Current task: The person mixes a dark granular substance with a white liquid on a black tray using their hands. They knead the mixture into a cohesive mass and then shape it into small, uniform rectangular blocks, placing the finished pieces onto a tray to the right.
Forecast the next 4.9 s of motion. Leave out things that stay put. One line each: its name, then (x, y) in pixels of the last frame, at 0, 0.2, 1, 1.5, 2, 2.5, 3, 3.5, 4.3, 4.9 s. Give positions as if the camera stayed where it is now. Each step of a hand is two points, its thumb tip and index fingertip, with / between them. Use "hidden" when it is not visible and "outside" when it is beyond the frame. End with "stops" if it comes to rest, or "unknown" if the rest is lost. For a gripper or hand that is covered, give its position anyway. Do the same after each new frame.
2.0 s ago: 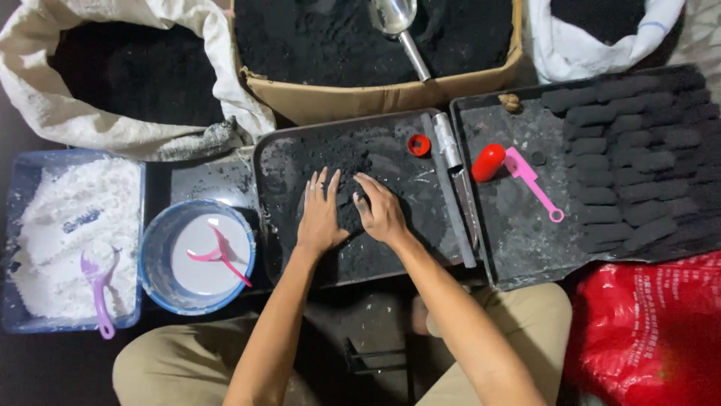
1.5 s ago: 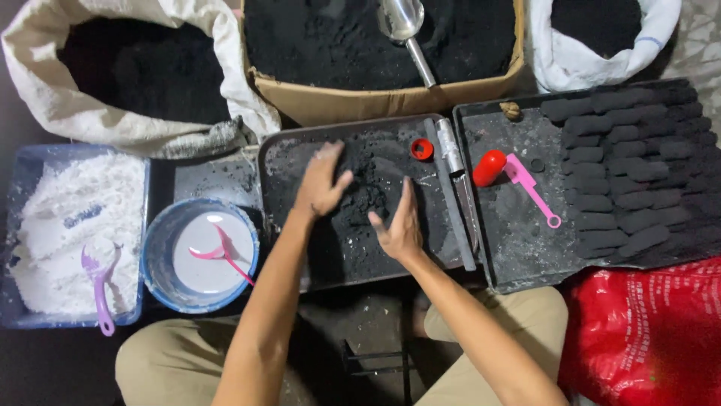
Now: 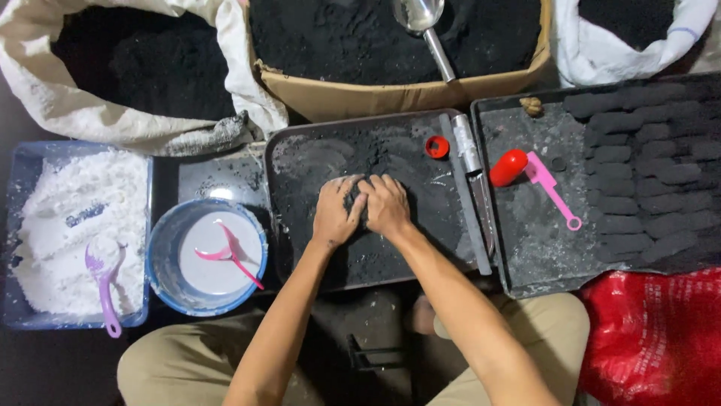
black charcoal powder mixture: (358, 198) (356, 197) (358, 200) (359, 198) (353, 201) (350, 186) (352, 195) (356, 195) (374, 196) (378, 199)
left hand: (365, 195)/(362, 176) (352, 186)/(358, 175) (352, 193)/(347, 176) (353, 184)/(362, 169) (342, 185)/(343, 180) (349, 196)/(337, 164) (346, 183)/(348, 180) (352, 184)/(347, 189) (388, 214)/(366, 168) (373, 205)/(371, 180)
right hand: (363, 199)/(361, 190) (360, 198)/(358, 185) (366, 194)/(364, 192) (359, 240)/(360, 194) (360, 211)/(356, 197) (343, 189)/(344, 157) (350, 190)/(359, 191) (360, 192)/(367, 189) (390, 202)/(382, 184) (392, 202)/(393, 179)

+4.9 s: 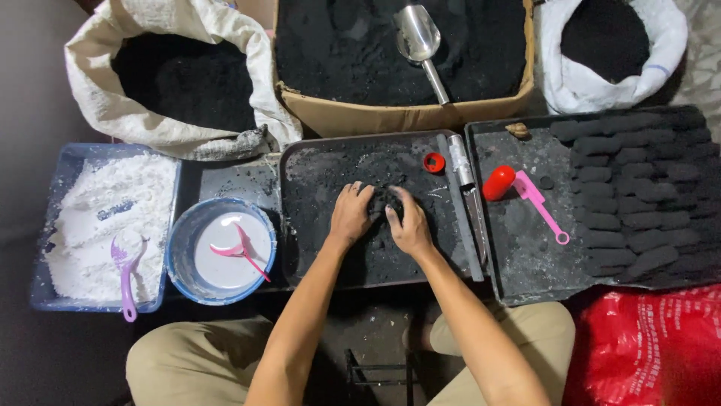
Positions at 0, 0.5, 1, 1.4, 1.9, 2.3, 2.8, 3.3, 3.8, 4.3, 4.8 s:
black charcoal powder mixture: (379, 205) (348, 217) (367, 209) (361, 208) (361, 203) (361, 208) (350, 210) (358, 201) (361, 208) (361, 212) (354, 208)
left hand: (374, 213)/(373, 190) (361, 243)/(326, 203) (340, 225)/(304, 209) (331, 214)/(321, 188) (351, 191)/(361, 177) (350, 185)/(351, 203) (341, 211)/(333, 186) (343, 190)/(348, 172) (365, 185)/(373, 188) (352, 190)/(359, 195) (346, 206)/(350, 191)
right hand: (390, 206)/(392, 186) (340, 215)/(344, 201) (399, 214)/(421, 187) (388, 191)/(395, 171) (357, 200)/(358, 188) (363, 190)/(366, 204) (347, 219)/(349, 191) (349, 224)/(370, 178) (349, 245)/(376, 188) (371, 221)/(360, 195) (355, 212)/(350, 189)

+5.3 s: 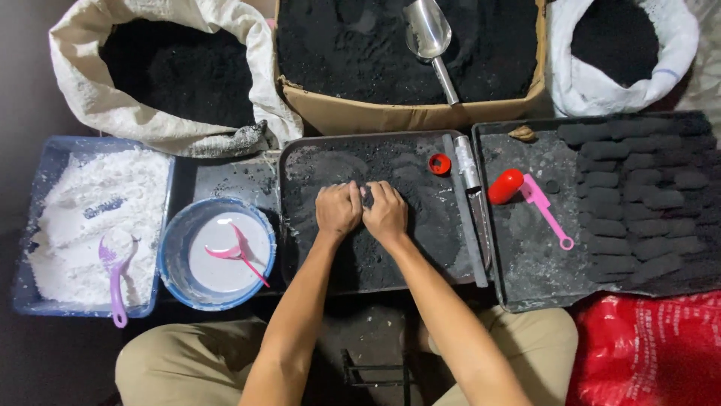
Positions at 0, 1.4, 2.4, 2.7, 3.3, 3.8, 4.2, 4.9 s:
black charcoal powder mixture: (364, 200) (360, 209) (366, 213) (367, 214) (362, 208) (362, 212) (370, 217) (361, 226)
left hand: (356, 183)/(354, 203) (362, 218)/(356, 197) (352, 201)/(342, 176) (351, 191)/(344, 163) (364, 202)/(374, 178) (367, 230)/(365, 197) (357, 201)/(349, 206) (352, 252)/(349, 227)
right hand: (365, 202)/(368, 187) (365, 207)/(361, 180) (350, 233)/(397, 189) (345, 242)/(399, 192) (343, 264)/(376, 202) (362, 207)/(363, 183) (385, 188)/(392, 186) (384, 213)/(382, 191)

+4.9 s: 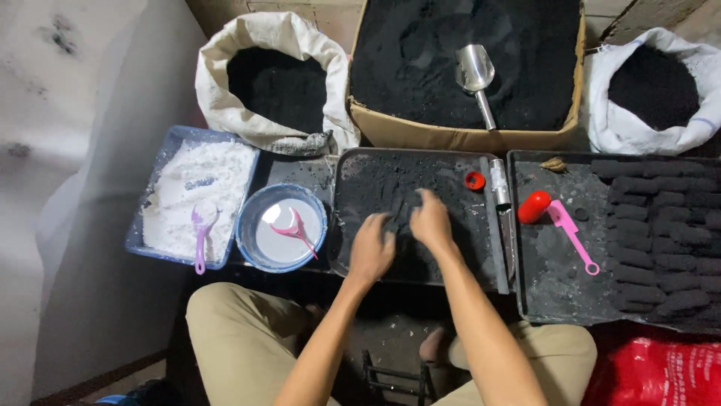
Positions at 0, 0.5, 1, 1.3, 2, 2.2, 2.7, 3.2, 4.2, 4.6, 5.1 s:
round blue bowl of white liquid: (282, 228) (282, 228) (283, 227) (283, 229) (323, 189) (335, 180) (358, 176) (368, 169) (378, 157) stops
pink plastic ladle spoon: (296, 230) (293, 229) (300, 222) (301, 212) (347, 172) (363, 166) (405, 174) (405, 176) (423, 168) (423, 166) (426, 161)
black charcoal powder mixture: (400, 209) (410, 222) stops
left hand: (389, 233)/(390, 214) (255, 263)/(247, 269) (253, 254)/(246, 254) (241, 254)/(245, 256) (278, 195)/(278, 202) (293, 185)/(294, 192) (319, 178)/(318, 183) (333, 171)/(330, 173) (346, 159)/(342, 159) stops
right hand: (418, 211)/(419, 193) (298, 247)/(310, 245) (314, 217)/(315, 222) (316, 204)/(312, 208) (361, 178)/(366, 175) (380, 177)/(386, 172) (425, 185)/(429, 185) (424, 186)/(425, 188) (445, 177)/(443, 173) (445, 177)/(444, 172) (450, 174)/(450, 169)

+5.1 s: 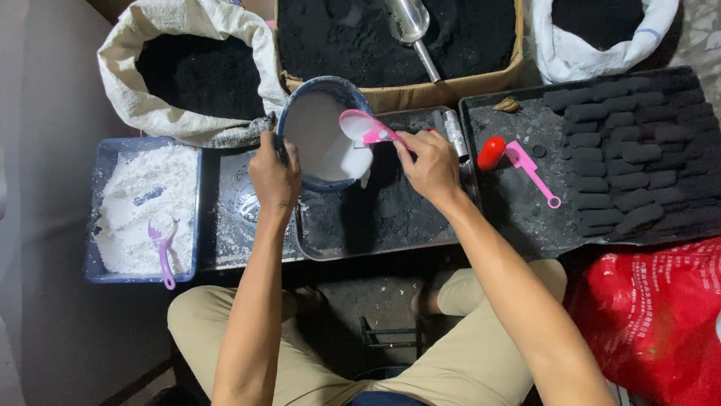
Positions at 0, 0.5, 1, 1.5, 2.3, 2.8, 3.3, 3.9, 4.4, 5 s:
round blue bowl of white liquid: (324, 133) (321, 132) (318, 132) (313, 137) (278, 151) (243, 195) (246, 215) stops
pink plastic ladle spoon: (373, 131) (399, 140) (380, 171) (386, 176) (388, 169) (391, 174) (379, 177) (389, 178) (390, 181) (364, 166)
left hand: (285, 144)/(282, 146) (277, 143)/(277, 147) (274, 141)/(274, 147) (266, 149)/(270, 156) (232, 174)/(235, 181) (216, 235)/(223, 241) (220, 256)/(232, 262) (257, 263)/(265, 265) (327, 220)/(317, 213) (351, 201)/(321, 174)
right hand: (396, 142)/(396, 137) (410, 157)/(409, 154) (398, 171)/(397, 167) (407, 181)/(406, 176) (407, 174)/(406, 170) (405, 186)/(404, 182) (394, 196)/(393, 190) (398, 199)/(399, 191) (397, 199)/(396, 191) (374, 185)/(375, 180)

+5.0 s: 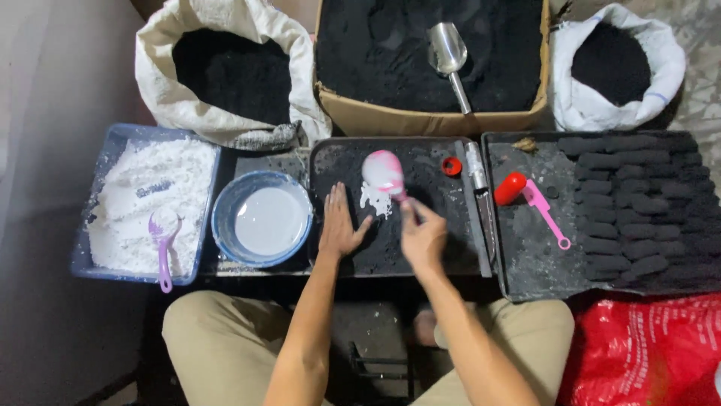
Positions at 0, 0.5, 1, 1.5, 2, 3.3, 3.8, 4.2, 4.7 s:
pink plastic ladle spoon: (392, 184) (270, 215) (279, 221) stops
black charcoal powder mixture: (384, 214) (384, 214) (389, 209) (383, 208) (380, 207) (385, 211) (380, 211) (380, 211) (378, 201)
left hand: (373, 217)/(343, 187) (376, 220)/(344, 186) (376, 218)/(347, 184) (371, 213)/(348, 183) (362, 214)/(348, 183) (374, 171)/(392, 176) (370, 162)/(386, 186) (366, 172)/(384, 181) (370, 177)/(373, 161)
right hand: (407, 203)/(406, 199) (285, 219)/(284, 226) (419, 169)/(426, 153) (387, 169)/(384, 159) (374, 170)/(379, 148) (373, 249)/(405, 192) (367, 241)/(375, 201) (383, 215)/(384, 207) (377, 199)/(378, 174)

